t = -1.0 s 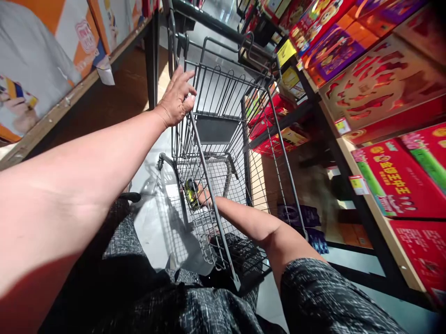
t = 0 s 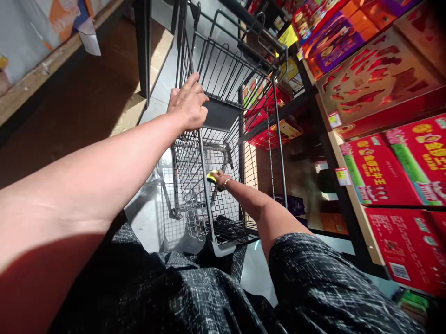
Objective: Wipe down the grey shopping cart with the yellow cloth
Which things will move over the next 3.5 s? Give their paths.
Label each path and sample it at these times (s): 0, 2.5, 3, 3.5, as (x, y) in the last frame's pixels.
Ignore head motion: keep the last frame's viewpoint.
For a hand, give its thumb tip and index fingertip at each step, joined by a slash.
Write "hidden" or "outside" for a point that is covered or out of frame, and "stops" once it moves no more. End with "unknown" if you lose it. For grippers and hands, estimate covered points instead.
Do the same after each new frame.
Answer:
grey wire shopping cart: (222, 139) (217, 126) (220, 114) (217, 109)
yellow cloth: (213, 177) (218, 184) (235, 154) hidden
left hand: (206, 113)/(216, 99) (213, 143)/(203, 145) (212, 124)/(205, 130) (212, 118)/(207, 126)
right hand: (219, 189)/(213, 175) (215, 191)/(216, 179) (234, 160)/(233, 155) unknown

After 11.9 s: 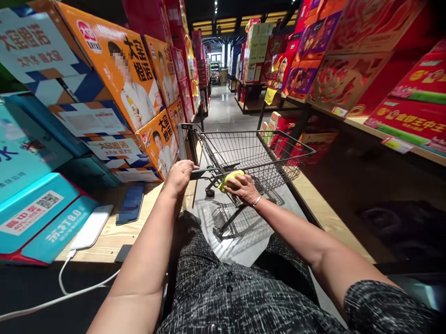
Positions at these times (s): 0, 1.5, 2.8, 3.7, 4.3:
yellow cloth: (231, 180) (264, 161) (231, 206) (238, 191) (274, 168)
left hand: (193, 163)/(199, 171) (221, 178)/(221, 175) (203, 183)/(204, 176) (223, 188)/(225, 171) (228, 184)/(225, 175)
right hand: (232, 187)/(223, 188) (271, 166)/(263, 160) (232, 208)/(229, 206) (244, 196)/(236, 190) (280, 175)/(276, 167)

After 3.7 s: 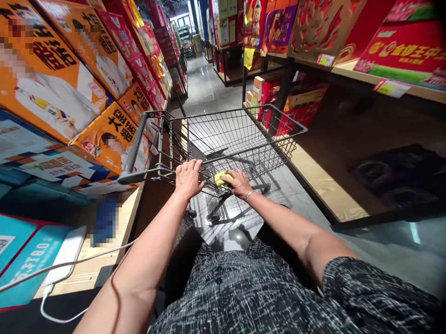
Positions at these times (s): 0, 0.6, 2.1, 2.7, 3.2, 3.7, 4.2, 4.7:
yellow cloth: (222, 178) (255, 145) (241, 160) (247, 185) (241, 156) (286, 143) (280, 147) (252, 180)
left hand: (203, 180)/(201, 160) (206, 175)/(201, 166) (209, 177)/(205, 160) (228, 178)/(224, 161) (224, 178)/(225, 165) (233, 175)/(235, 161) (222, 163)/(226, 154) (213, 158)/(220, 150)
right hand: (229, 182)/(220, 178) (263, 152)/(257, 144) (241, 171)/(234, 165) (255, 187)/(246, 184) (256, 162)/(244, 152) (294, 148)/(288, 143) (289, 156)/(281, 143) (255, 183)/(248, 182)

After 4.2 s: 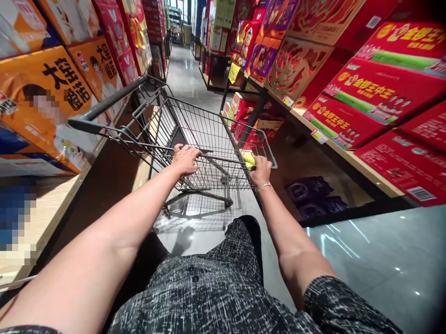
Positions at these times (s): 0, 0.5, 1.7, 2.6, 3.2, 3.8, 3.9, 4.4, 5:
grey wire shopping cart: (195, 147) (190, 146) (195, 140) (193, 136) (199, 139) (199, 141) (199, 141) (199, 140) (203, 141)
yellow cloth: (249, 161) (219, 186) (244, 174) (248, 160) (233, 185) (249, 171) (250, 174) (246, 178) (217, 195)
left hand: (196, 164)/(202, 157) (188, 157)/(196, 151) (217, 167)/(222, 155) (206, 154)/(214, 150) (202, 156)/(209, 144) (227, 175)/(238, 158) (228, 175)/(239, 161) (222, 173)/(234, 165) (214, 178)/(220, 170)
right hand: (254, 170)/(250, 157) (221, 189)/(215, 187) (249, 186)/(244, 173) (256, 166)/(252, 159) (234, 193)/(228, 186) (254, 181)/(248, 171) (252, 182)/(246, 173) (247, 191)/(239, 181) (229, 205)/(216, 192)

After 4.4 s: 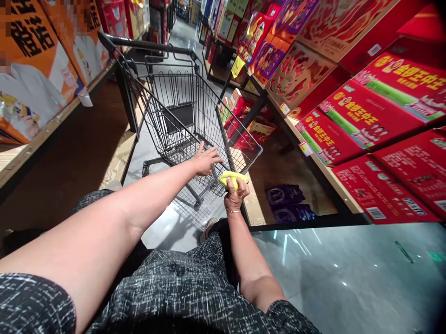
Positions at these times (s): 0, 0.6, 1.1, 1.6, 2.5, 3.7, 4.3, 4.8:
grey wire shopping cart: (192, 130) (195, 132) (195, 138) (196, 141) (202, 144) (206, 149) (203, 148) (208, 149)
yellow cloth: (233, 178) (202, 192) (236, 181) (208, 188) (182, 201) (244, 196) (190, 199) (182, 213)
left hand: (210, 170)/(223, 163) (201, 174)/(209, 166) (197, 180)/(196, 170) (196, 167)/(193, 168) (178, 166)/(180, 160) (179, 186)/(183, 180) (175, 185)/(177, 178) (174, 180)/(174, 174)
right hand: (232, 191)/(226, 180) (212, 203)/(201, 189) (244, 193)/(235, 179) (214, 201)/(208, 183) (188, 207)/(180, 202) (244, 210)/(240, 192) (190, 207)/(182, 201) (191, 216)/(183, 211)

